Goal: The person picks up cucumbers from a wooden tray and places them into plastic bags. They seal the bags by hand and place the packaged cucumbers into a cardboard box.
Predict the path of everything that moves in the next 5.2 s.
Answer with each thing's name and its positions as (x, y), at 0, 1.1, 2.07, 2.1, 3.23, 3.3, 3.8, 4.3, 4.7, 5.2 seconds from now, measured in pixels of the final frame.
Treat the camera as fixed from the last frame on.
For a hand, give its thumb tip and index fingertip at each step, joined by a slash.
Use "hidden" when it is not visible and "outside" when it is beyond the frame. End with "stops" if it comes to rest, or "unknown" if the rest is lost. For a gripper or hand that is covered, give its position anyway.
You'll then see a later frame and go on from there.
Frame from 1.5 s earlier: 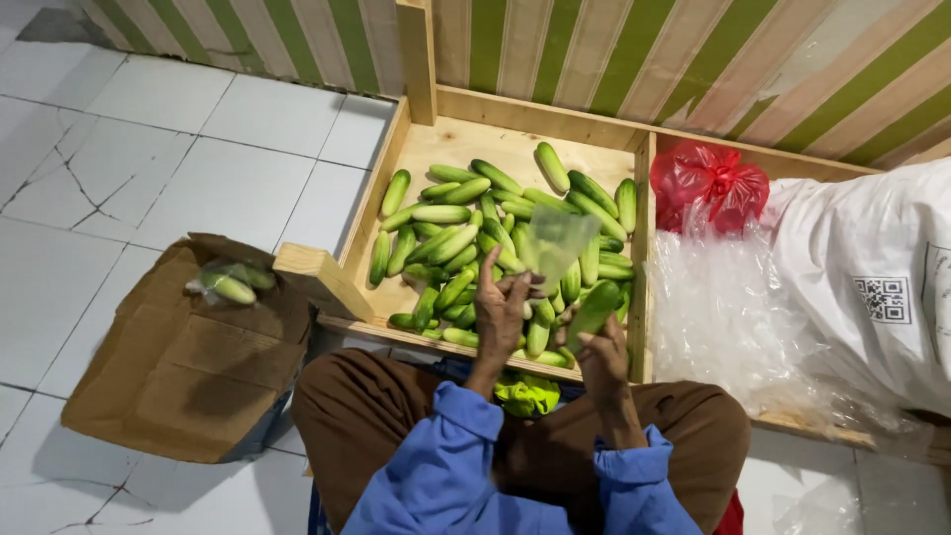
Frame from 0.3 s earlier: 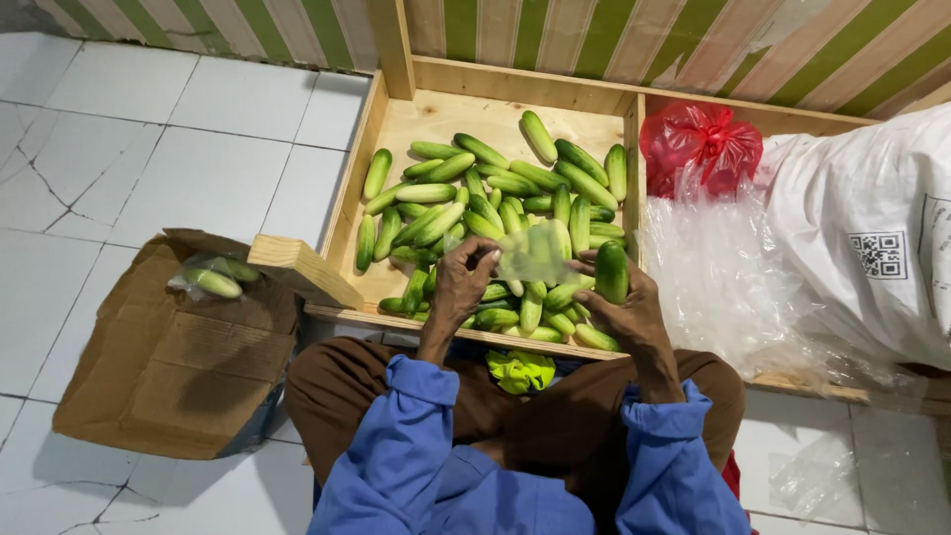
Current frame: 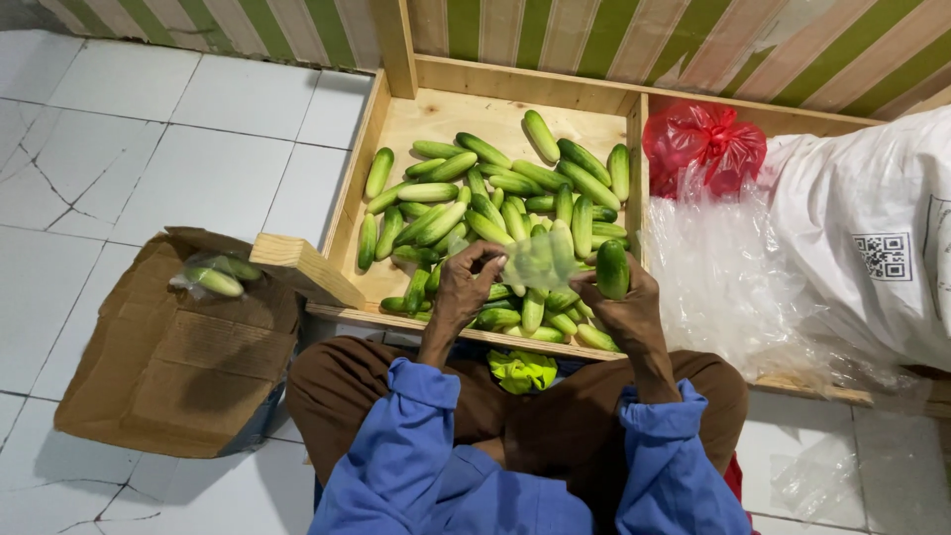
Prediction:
green cucumber: (612, 269) (601, 262) (557, 261) (556, 262) (533, 305) (532, 303) (540, 291) stops
small clear plastic bag: (541, 260) (543, 276) (535, 272) (535, 273) (534, 289) (533, 290) (542, 286) (552, 282) stops
left hand: (503, 256)/(505, 252) (530, 269)/(526, 262) (527, 256)/(530, 256) (528, 254)/(531, 255) (533, 247)/(531, 280) (530, 249)/(530, 277) (551, 295)/(547, 273) (531, 266)/(535, 268) (530, 265)/(535, 268) (538, 263)/(534, 266)
right hand: (572, 285)/(587, 259) (567, 269)/(577, 253) (546, 279)/(564, 240) (547, 281)/(564, 241) (540, 307)/(545, 300) (546, 304)/(548, 300) (573, 289)/(559, 280) (595, 275)/(626, 236) (606, 258)/(603, 239) (575, 265)/(578, 258)

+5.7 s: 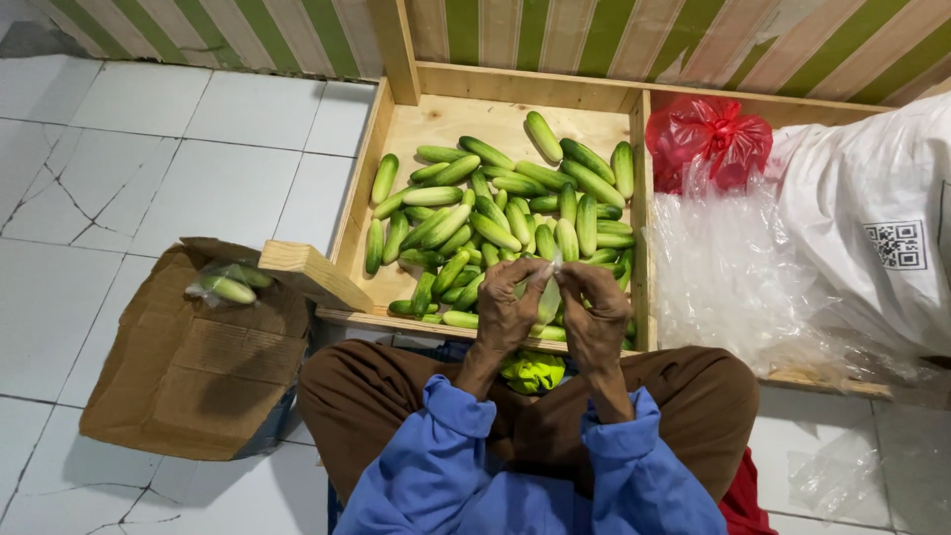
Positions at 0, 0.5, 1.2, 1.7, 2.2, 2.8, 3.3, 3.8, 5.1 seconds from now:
green cucumber: (547, 300) (545, 304) (540, 310) (538, 310) (534, 333) (530, 323) (523, 308) (537, 290) (506, 323)
small clear plastic bag: (548, 290) (546, 296) (546, 291) (541, 299) (539, 318) (535, 310) (531, 300) (536, 288) (500, 309)
left hand: (553, 271)/(552, 268) (551, 279)/(554, 274) (549, 265)/(556, 260) (555, 274)/(561, 267) (555, 279)/(563, 286) (553, 274)/(554, 280) (553, 272)/(560, 266) (526, 281)/(545, 293) (491, 298)/(487, 290)
right hand: (562, 273)/(567, 264) (558, 282)/(567, 271) (548, 285)/(566, 261) (553, 279)/(561, 271) (562, 285)/(564, 263) (561, 288)/(562, 271) (557, 276)/(561, 267) (546, 303)/(548, 294) (504, 289)/(508, 280)

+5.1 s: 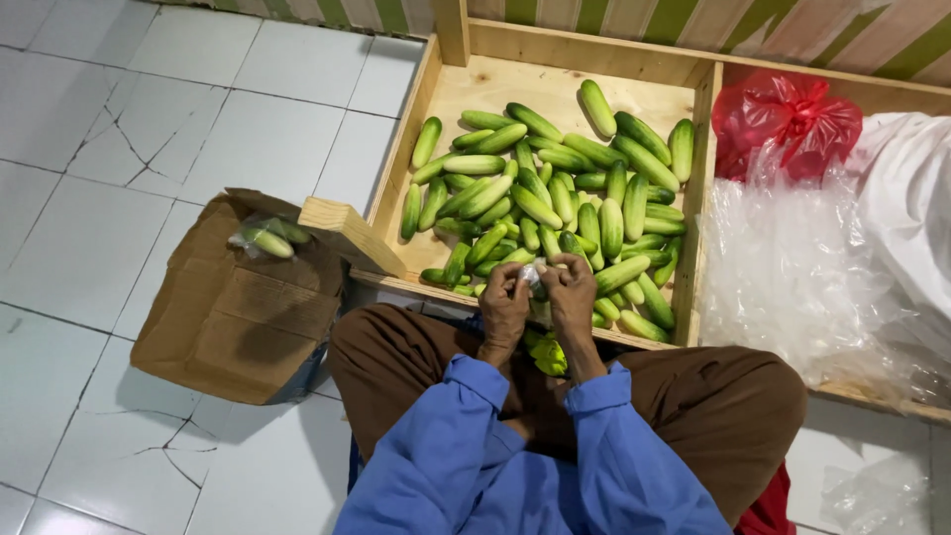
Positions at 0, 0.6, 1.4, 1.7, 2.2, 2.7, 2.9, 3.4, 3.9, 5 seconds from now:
green cucumber: (538, 302) (541, 301) (542, 301) (542, 298) (501, 275) (359, 293) (288, 287) (265, 258) stops
small clear plastic bag: (533, 287) (536, 289) (540, 289) (540, 287) (495, 271) (349, 294) (278, 285) (258, 254) stops
left hand: (525, 274)/(522, 266) (526, 273)/(527, 265) (535, 269)/(530, 264) (530, 272)/(527, 273) (470, 260)/(473, 264) (294, 283)/(303, 287) (223, 273)/(235, 287) (224, 250)/(231, 257) (233, 252)/(241, 260) (236, 258)/(243, 267)
right hand: (539, 266)/(545, 258) (526, 281)/(530, 261) (534, 268)/(534, 264) (533, 269)/(534, 265) (497, 298)/(511, 255) (368, 316)/(372, 275) (300, 293)/(309, 279) (283, 275)/(287, 269) (285, 275)/(291, 270) (275, 275)/(284, 265)

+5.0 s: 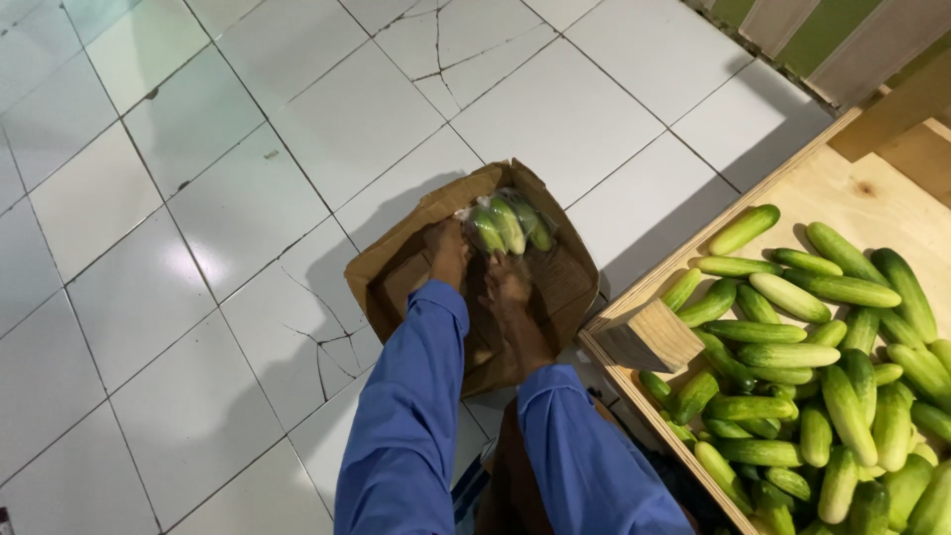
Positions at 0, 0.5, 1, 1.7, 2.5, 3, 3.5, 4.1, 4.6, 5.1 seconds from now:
green cucumber: hidden hidden hidden hidden hidden (779, 444) (779, 444) (786, 463) (823, 504) (845, 497)
left hand: (463, 214)/(462, 224) (453, 220)/(460, 227) (480, 247)/(476, 242) (570, 369)/(578, 358) (817, 502)/(828, 490) (769, 456)/(772, 436) (765, 458)/(771, 433) (785, 474)/(792, 449) (819, 502)/(823, 472) (842, 478)/(844, 458)
right hand: (491, 260)/(500, 249) (492, 257)/(498, 250) (491, 268)/(495, 264) (565, 408)/(562, 383) outside (831, 517)/(864, 513) (784, 514)/(811, 476) (793, 511)/(827, 481) (804, 512)/(840, 507) outside

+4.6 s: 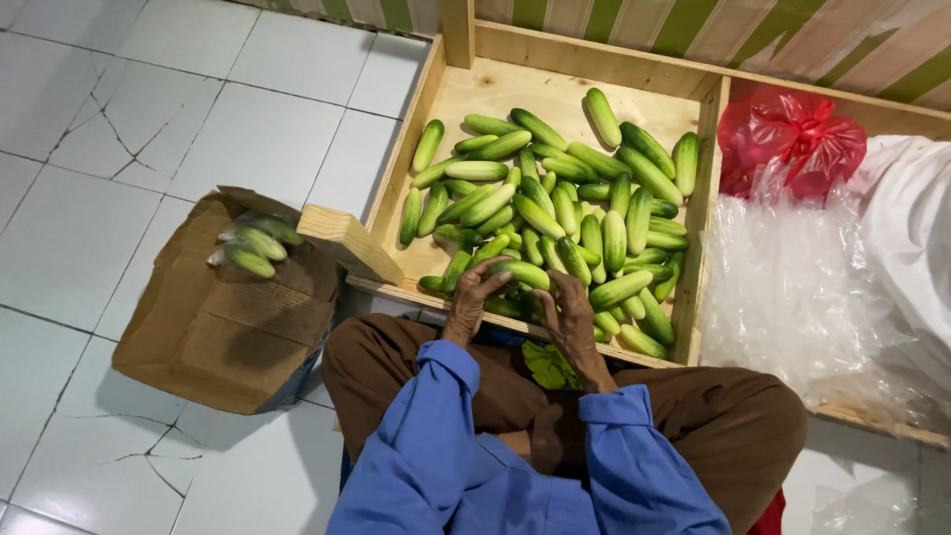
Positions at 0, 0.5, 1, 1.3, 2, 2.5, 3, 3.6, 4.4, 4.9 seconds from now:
green cucumber: (520, 273) (530, 261) (527, 276) (526, 291) (562, 303) (555, 298) (550, 303) (562, 301) (566, 339) (557, 342)
neon yellow cloth: (550, 366) (550, 366) (540, 361) (587, 373) (544, 359) (542, 351) (535, 359) (546, 345) (601, 293) (599, 293)
left hand: (513, 272)/(512, 255) (515, 250)/(519, 239) (512, 259)/(535, 255) (516, 271)/(524, 253) (548, 297)/(558, 283) (526, 298)/(553, 299) (543, 298)/(556, 287) (539, 306)/(553, 300) (557, 295)/(568, 287) (554, 298)/(570, 299)
right hand: (536, 291)/(548, 273) (546, 332)/(561, 317) (561, 383)/(556, 356) (606, 364)/(621, 346) (570, 378)/(549, 353) (557, 393)/(558, 349) (567, 405)/(545, 373) (573, 378)/(564, 356) (604, 305)/(610, 286) (601, 307)/(605, 284)

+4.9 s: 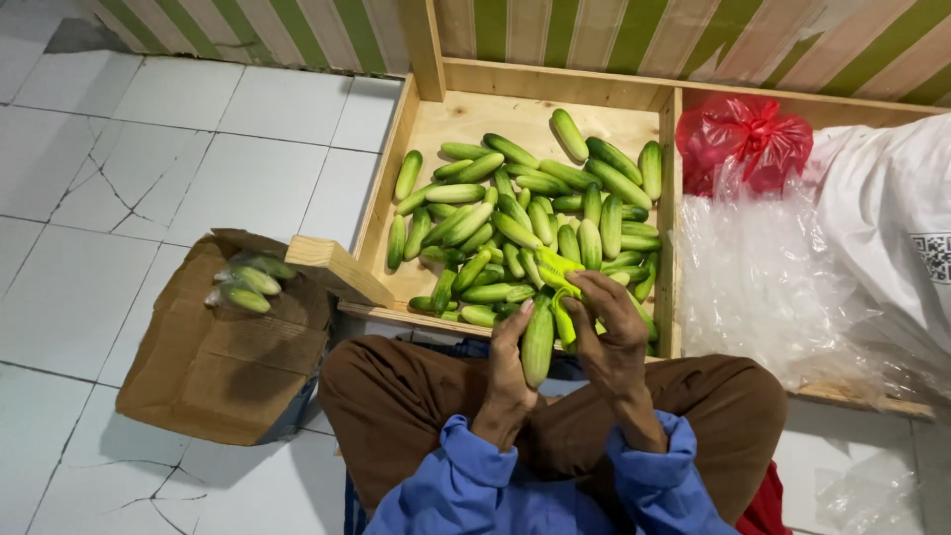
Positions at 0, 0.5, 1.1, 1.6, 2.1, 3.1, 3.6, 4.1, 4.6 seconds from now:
green cucumber: (536, 340) (532, 338) (531, 346) (529, 319) (525, 314) (658, 285) (662, 290) (597, 267) (572, 269)
neon yellow cloth: (560, 285) (530, 333) (547, 300) (555, 340) (549, 368) (558, 360) stops
small clear plastic bag: hidden hidden hidden hidden hidden (779, 252) (791, 225) (645, 264) (564, 227)
left hand: (530, 299)/(545, 300) (513, 296)/(524, 299) (519, 297)/(532, 291) (522, 293)/(532, 296) (517, 288)/(525, 290) (660, 255)/(666, 267) (663, 260)/(669, 275) (592, 241)/(618, 236) (575, 262)/(576, 243)
right hand: (568, 300)/(568, 278) (547, 358)/(538, 339) (551, 325)/(552, 306) (562, 347)/(568, 326) (541, 372)/(537, 366) (787, 274)/(784, 276) (817, 265)/(819, 264) (694, 287)/(682, 282) (587, 281)/(586, 270)

